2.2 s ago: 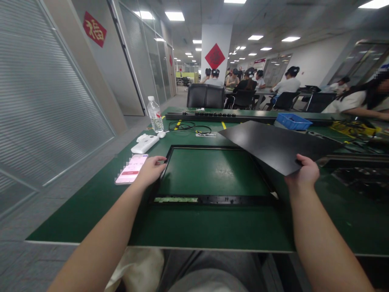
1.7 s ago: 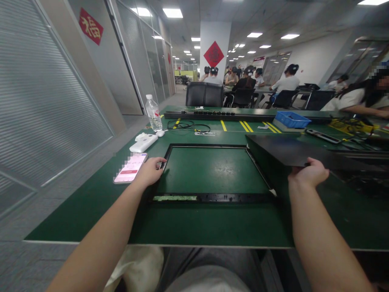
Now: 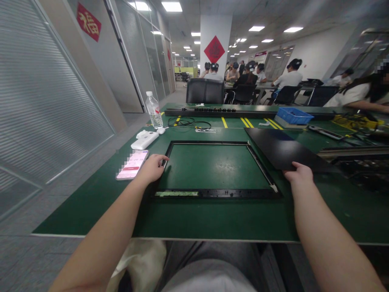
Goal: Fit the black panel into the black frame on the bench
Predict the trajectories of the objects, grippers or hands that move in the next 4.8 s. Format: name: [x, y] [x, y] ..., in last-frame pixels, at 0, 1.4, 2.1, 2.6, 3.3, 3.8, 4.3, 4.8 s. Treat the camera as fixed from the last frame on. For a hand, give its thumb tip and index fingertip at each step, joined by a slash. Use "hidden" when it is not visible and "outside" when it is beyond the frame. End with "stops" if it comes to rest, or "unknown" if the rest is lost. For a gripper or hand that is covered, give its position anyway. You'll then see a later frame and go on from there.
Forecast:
black flat panel: hidden [289, 145] [246, 141] [217, 150] [204, 154] [206, 155] [207, 157] [207, 158]
left hand: [161, 168]/[168, 161] [167, 165]/[169, 161] [161, 144]/[164, 149] [155, 148]/[160, 140] [155, 150]/[158, 142] [160, 152]/[161, 143] [163, 154]/[162, 148] [164, 155]/[163, 148]

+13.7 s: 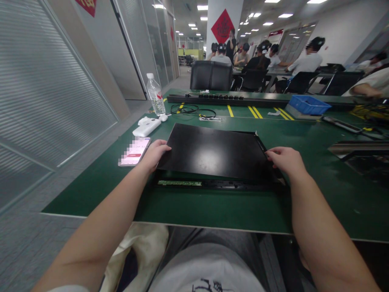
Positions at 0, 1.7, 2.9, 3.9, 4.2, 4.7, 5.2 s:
right hand: [268, 153]/[266, 155] [268, 153]/[266, 155] [269, 153]/[267, 155] [268, 152]/[265, 153] [261, 154]/[256, 151] [257, 156]/[254, 156] [258, 156]/[253, 156]

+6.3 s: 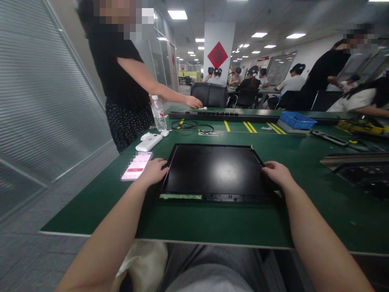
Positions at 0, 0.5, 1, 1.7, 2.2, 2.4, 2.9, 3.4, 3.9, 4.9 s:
black flat panel: [215, 170] [214, 168] [215, 167] [214, 167] [214, 166] [215, 166] [214, 165] [215, 164] [214, 165] [217, 157]
left hand: [169, 168]/[169, 165] [168, 166]/[172, 163] [170, 164]/[172, 160] [169, 164]/[171, 160] [169, 164]/[169, 156] [169, 163]/[168, 155] [176, 161]/[172, 154] [176, 162]/[174, 155] [173, 162]/[173, 157] [173, 158]/[169, 149]
right hand: [262, 169]/[262, 166] [262, 168]/[262, 166] [262, 169]/[263, 166] [262, 168]/[263, 166] [262, 168]/[264, 165] [262, 168]/[263, 165] [262, 168]/[264, 166] [262, 168]/[264, 166] [263, 169]/[263, 166] [264, 159]/[264, 158]

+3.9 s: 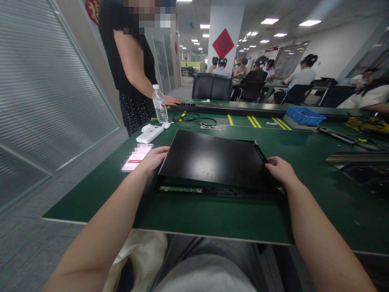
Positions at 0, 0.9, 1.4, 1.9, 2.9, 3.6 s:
black flat panel: [215, 160] [219, 151] [234, 151] [295, 140] [302, 150] [298, 151]
left hand: [174, 154]/[174, 149] [174, 151]/[170, 142] [170, 143]/[170, 145] [174, 157]/[173, 151] [174, 160]/[175, 157] [175, 160]/[175, 157]
right hand: [266, 165]/[266, 162] [268, 154]/[267, 154] [291, 151]/[278, 143] [309, 152]/[316, 141] [306, 162]/[331, 160] [303, 163]/[318, 164]

